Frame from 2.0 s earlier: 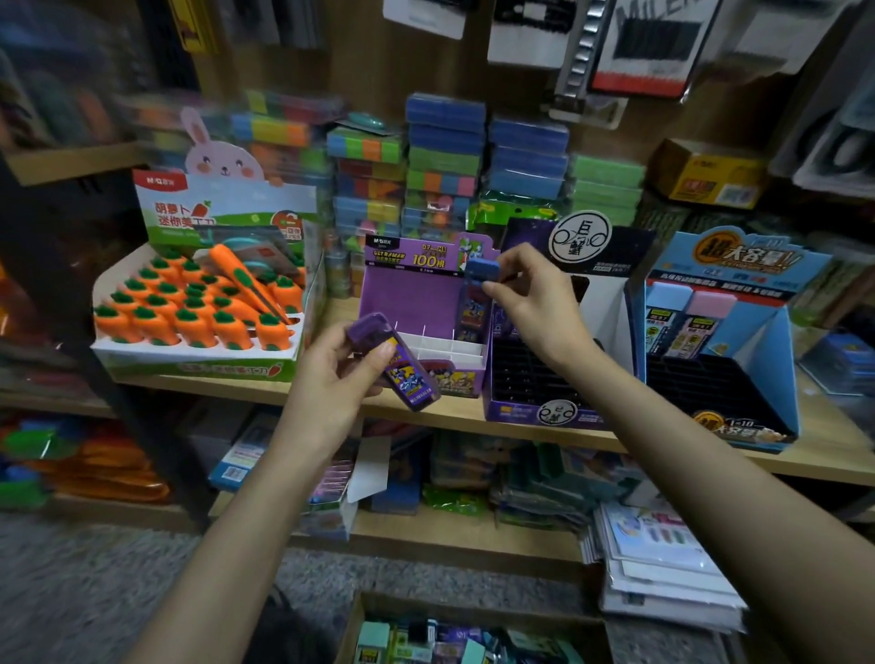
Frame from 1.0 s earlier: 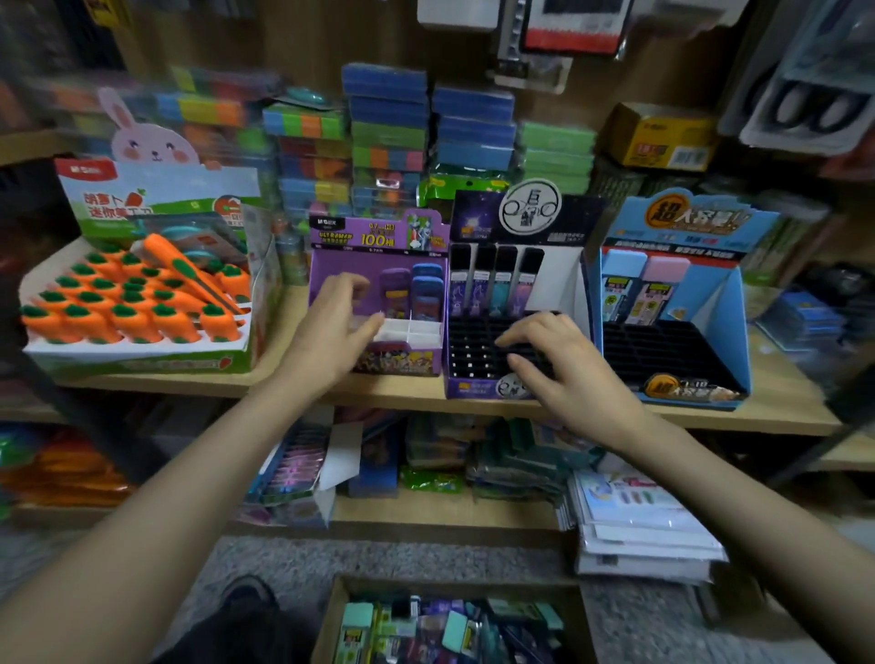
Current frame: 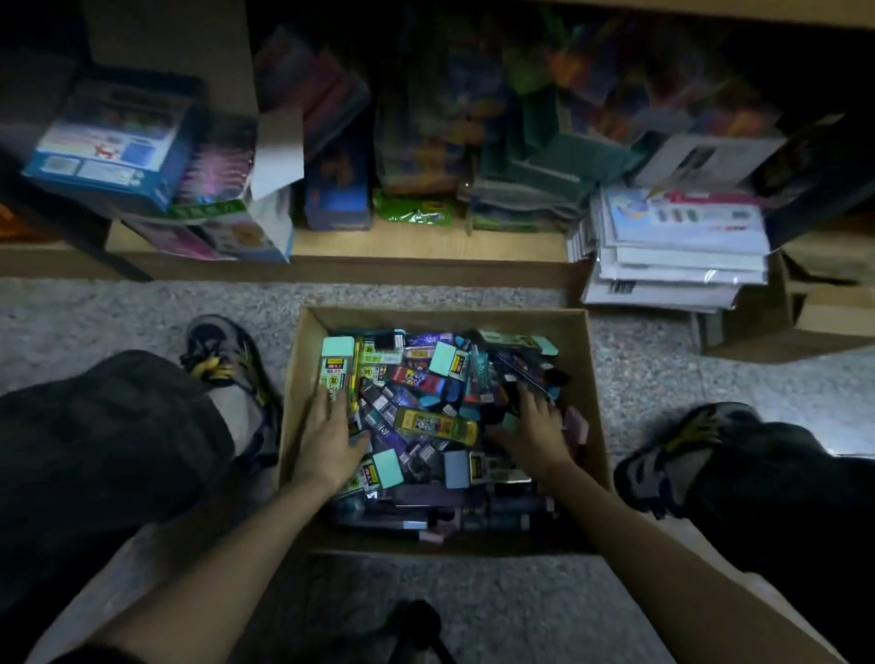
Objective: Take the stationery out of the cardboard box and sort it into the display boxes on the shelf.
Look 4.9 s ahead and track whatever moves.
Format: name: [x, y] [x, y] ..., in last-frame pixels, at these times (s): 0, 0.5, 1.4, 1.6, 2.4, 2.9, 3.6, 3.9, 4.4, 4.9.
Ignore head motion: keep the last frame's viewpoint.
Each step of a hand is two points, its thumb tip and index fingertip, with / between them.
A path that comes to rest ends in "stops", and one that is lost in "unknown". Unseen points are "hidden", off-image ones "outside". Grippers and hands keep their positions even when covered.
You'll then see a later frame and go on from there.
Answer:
slim violet lead case with black cap: hidden hidden hidden hidden [526, 364] [515, 291] [672, 14] outside outside outside
purple cartoon lead case: hidden hidden hidden hidden [495, 388] [447, 312] [393, 112] outside outside outside
wide lead case with mint cap: [334, 370] [345, 369] [381, 380] [386, 385] [405, 398] [450, 350] [404, 95] outside outside outside
purple cartoon lead case: hidden hidden [359, 370] [363, 372] [374, 382] [390, 327] [295, 74] outside outside outside
left hand: [370, 428]/[336, 381] [343, 385]/[345, 388] [381, 391]/[352, 380] [392, 395]/[375, 391] [413, 408]/[402, 395] [460, 352]/[456, 330] [405, 97]/[405, 81] outside outside outside
right hand: [487, 427]/[522, 383] [483, 376]/[502, 380] [476, 393]/[494, 378] [477, 390]/[495, 377] [533, 387]/[535, 370] [509, 324]/[519, 296] [732, 22]/[689, 26] outside outside outside

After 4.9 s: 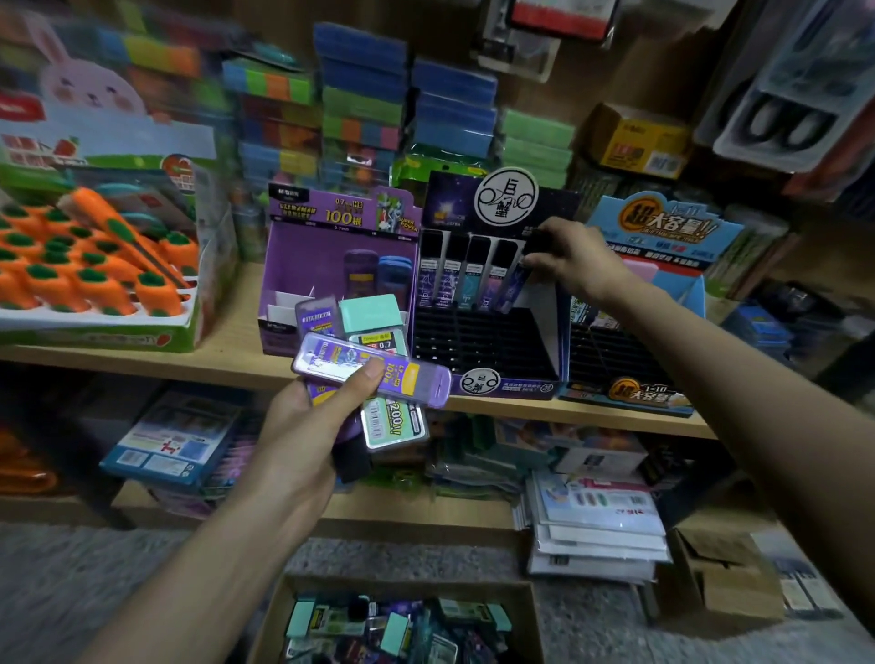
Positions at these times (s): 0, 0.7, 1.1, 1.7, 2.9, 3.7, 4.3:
purple cartoon lead case: [372, 370] [381, 366] [402, 375] [387, 256] [361, 274] stops
wide lead case with mint cap: [384, 372] [392, 368] [416, 378] [291, 362] [355, 372] [684, 294] [661, 296]
purple cartoon lead case: [327, 361] [334, 358] [359, 358] [221, 347] [292, 349] [468, 356] [471, 360]
left hand: [376, 368]/[383, 357] [389, 363]/[392, 350] [419, 379]/[422, 356] [286, 378]/[282, 345] [351, 388]/[341, 352] [512, 391]/[511, 364] [516, 391]/[514, 364]
right hand: [523, 257]/[526, 242] [515, 264]/[532, 281] [426, 377]/[426, 388] [399, 248]/[411, 247] [354, 312]/[357, 307] [712, 282]/[732, 267] [684, 286]/[690, 260]

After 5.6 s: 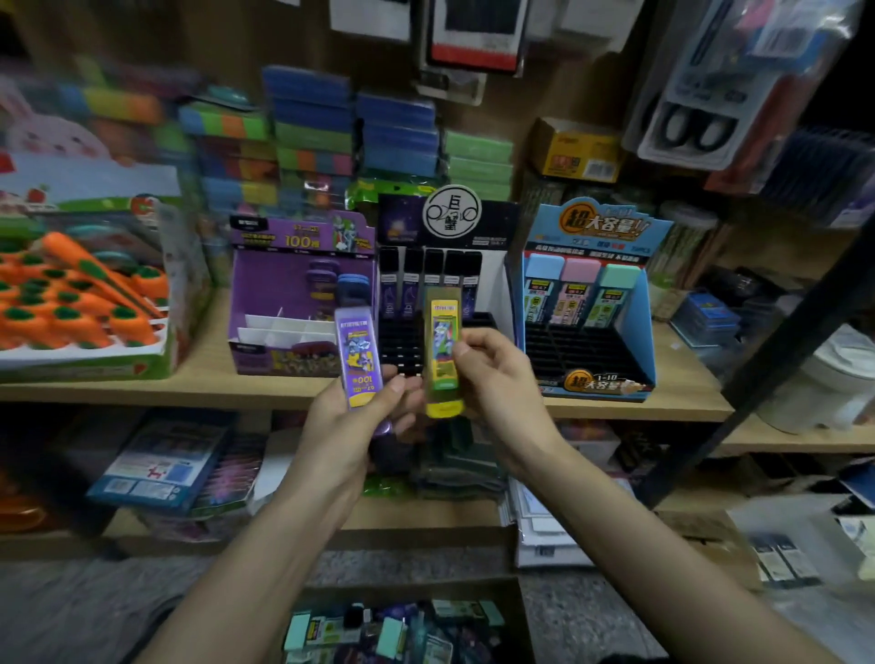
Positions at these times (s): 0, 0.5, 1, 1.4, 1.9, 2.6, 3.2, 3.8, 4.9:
yellow cartoon lead case: [443, 352] [363, 409] [315, 286] [292, 273] [291, 283] [290, 297] stops
purple cartoon lead case: [360, 366] [294, 363] [218, 365] [224, 359] [271, 371] [371, 359] [392, 435] [354, 268] [325, 297]
slim dark pink lead case with black cap: hidden hidden hidden hidden hidden [335, 347] [379, 389] [319, 374] [292, 394]
left hand: [400, 379]/[399, 367] [331, 383]/[323, 389] [194, 345]/[229, 366] [193, 339]/[224, 360] [247, 352]/[270, 367] [318, 352]/[318, 346] [386, 374]/[379, 380] [315, 341]/[316, 338] [277, 360]/[277, 355]
right hand: [450, 347]/[439, 343] [363, 389]/[344, 385] [334, 265]/[333, 260] [284, 247]/[289, 237] [260, 260]/[260, 293] [407, 362]/[404, 356] [392, 392]/[393, 377] [366, 244]/[379, 223] [316, 263]/[320, 263]

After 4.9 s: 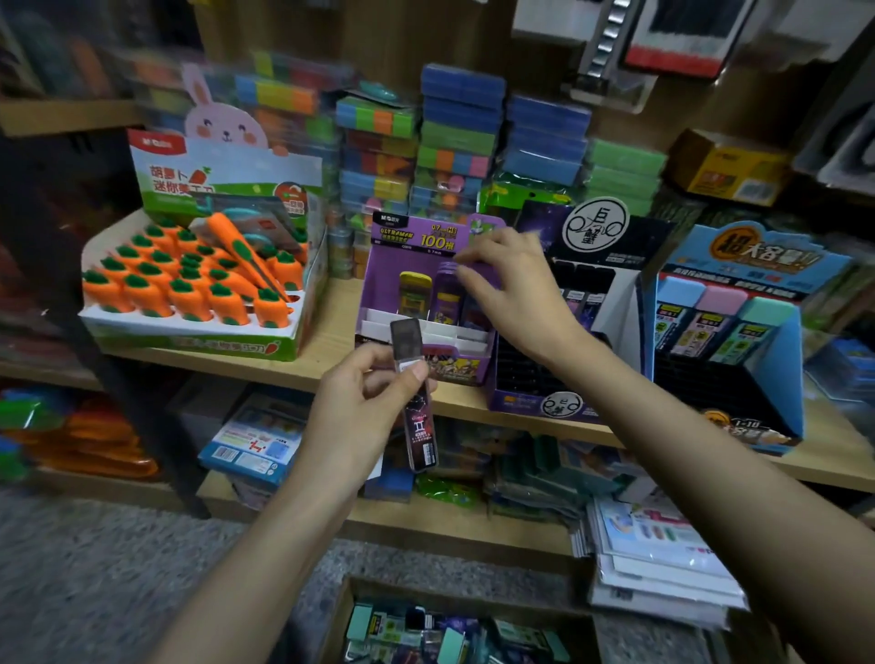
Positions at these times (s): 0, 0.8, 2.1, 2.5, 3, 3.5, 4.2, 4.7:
slim dark pink lead case with black cap: [414, 394] [665, 326] [611, 304] [609, 314] stops
left hand: [423, 362]/[422, 356] [583, 365]/[575, 356] [587, 393]/[578, 361] [550, 425]/[548, 420] outside outside outside outside
right hand: [458, 265]/[456, 264] [690, 297]/[703, 303] [627, 288]/[629, 269] [643, 389]/[627, 365] outside outside outside outside

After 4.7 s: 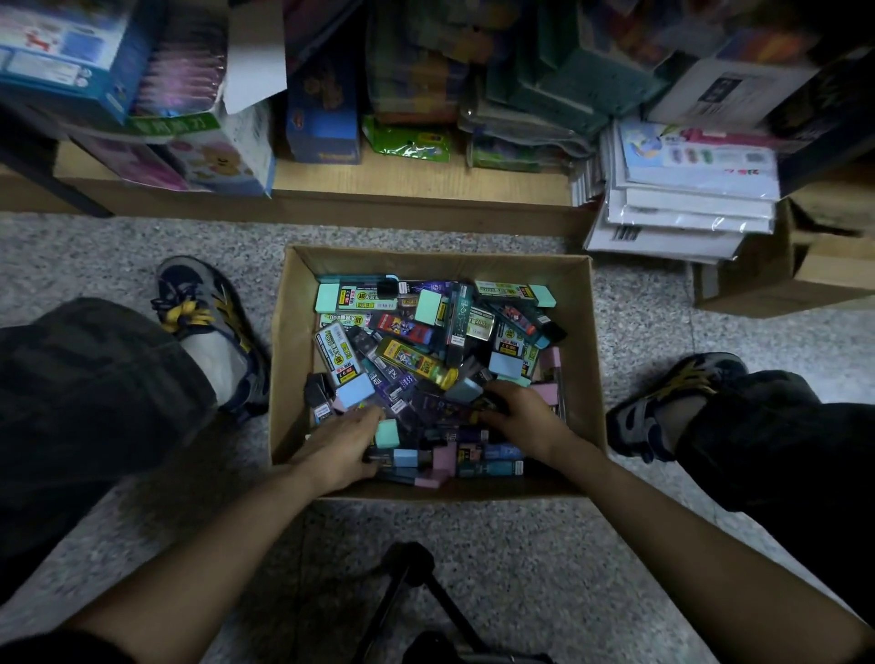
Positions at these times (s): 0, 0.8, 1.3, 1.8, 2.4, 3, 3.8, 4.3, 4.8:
purple cartoon lead case: [448, 413] [456, 323] [473, 197] outside hidden hidden outside stops
wide lead case with light blue cap: [481, 397] [477, 353] [471, 273] outside hidden hidden hidden outside outside
wide lead case with light blue cap: hidden [399, 354] [425, 275] outside hidden hidden hidden hidden outside
wide lead case with mint cap: [362, 438] [394, 395] [424, 354] [446, 149] hidden hidden hidden outside outside
left hand: [384, 461]/[384, 421] [405, 344]/[407, 335] [486, 296]/[468, 238] outside unknown
right hand: [476, 412]/[475, 395] [474, 355]/[470, 342] [488, 247]/[463, 239] outside unknown

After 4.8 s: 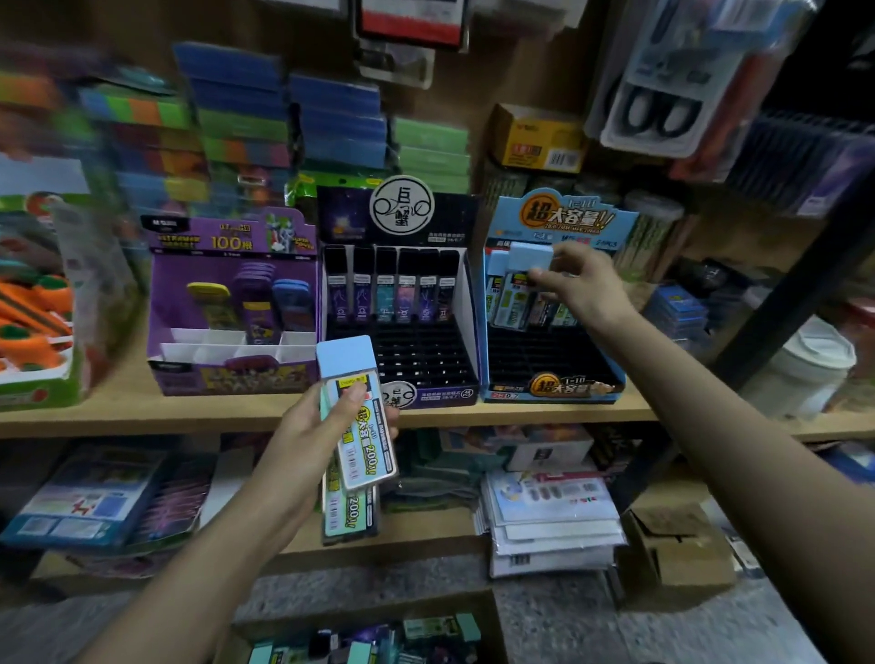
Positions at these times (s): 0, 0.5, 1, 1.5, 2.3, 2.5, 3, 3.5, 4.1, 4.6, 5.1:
wide lead case with light blue cap: [357, 412] [359, 412] [370, 410] [442, 359] [508, 300] stops
wide lead case with mint cap: [347, 479] [347, 474] [351, 470] [370, 457] [355, 461] [357, 460] [350, 454] [594, 324] [585, 295] [579, 301] [592, 322]
left hand: [359, 388]/[375, 376] [364, 392]/[377, 379] [374, 388]/[382, 377] [391, 378]/[402, 389] [371, 380]/[385, 398] [369, 380]/[379, 409] [352, 363]/[373, 383] [504, 336]/[456, 317] [489, 360]/[465, 334] [485, 364]/[468, 335] [438, 447]/[438, 439]
right hand: [529, 271]/[532, 268] [514, 282]/[508, 278] [517, 267]/[532, 295] [468, 338]/[463, 346] [520, 292]/[512, 292] [523, 294]/[521, 303] [401, 400]/[395, 402] [621, 297]/[615, 298] [607, 280]/[597, 270] [601, 285]/[599, 280] [553, 394]/[552, 381]

